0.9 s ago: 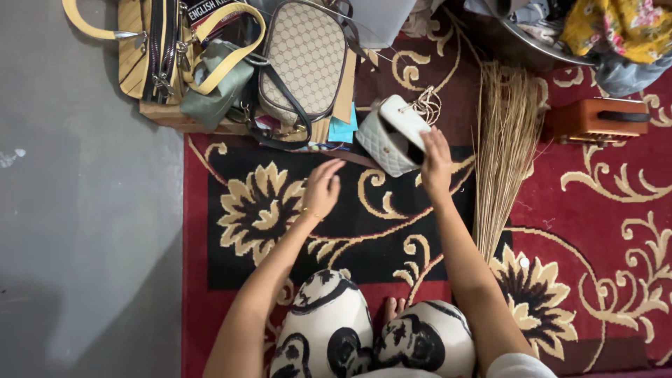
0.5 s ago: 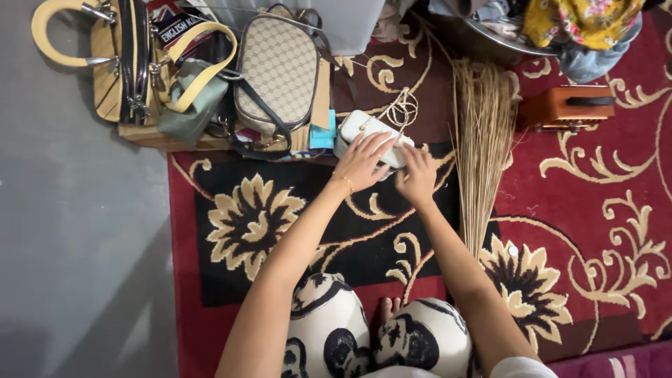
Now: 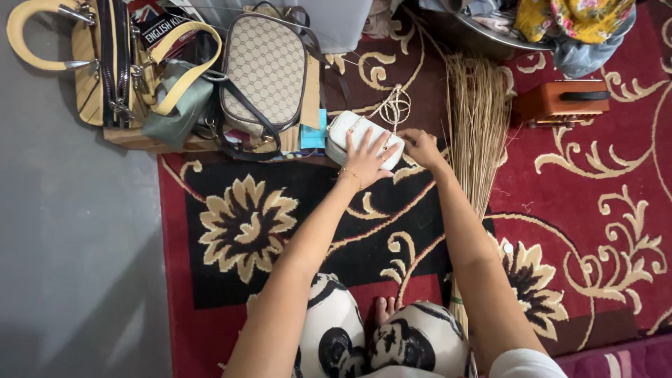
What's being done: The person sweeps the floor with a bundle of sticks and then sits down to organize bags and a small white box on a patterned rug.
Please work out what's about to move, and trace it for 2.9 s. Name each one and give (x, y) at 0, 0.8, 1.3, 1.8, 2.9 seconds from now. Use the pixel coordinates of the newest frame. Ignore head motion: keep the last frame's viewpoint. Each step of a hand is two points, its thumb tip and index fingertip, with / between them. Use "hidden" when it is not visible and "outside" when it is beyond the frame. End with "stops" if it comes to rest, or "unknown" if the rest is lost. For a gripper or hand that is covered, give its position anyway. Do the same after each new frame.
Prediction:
small white quilted box bag: (364, 142) (365, 137) (368, 135) (371, 136) (371, 126)
left hand: (391, 175)/(399, 144) (390, 169)/(399, 139) (393, 167)/(404, 136) (392, 171)/(404, 140) (384, 170)/(380, 168)
right hand: (403, 140)/(398, 132) (405, 136)/(402, 127) (414, 160)/(417, 157) (398, 174)/(401, 171) (387, 170)/(412, 136)

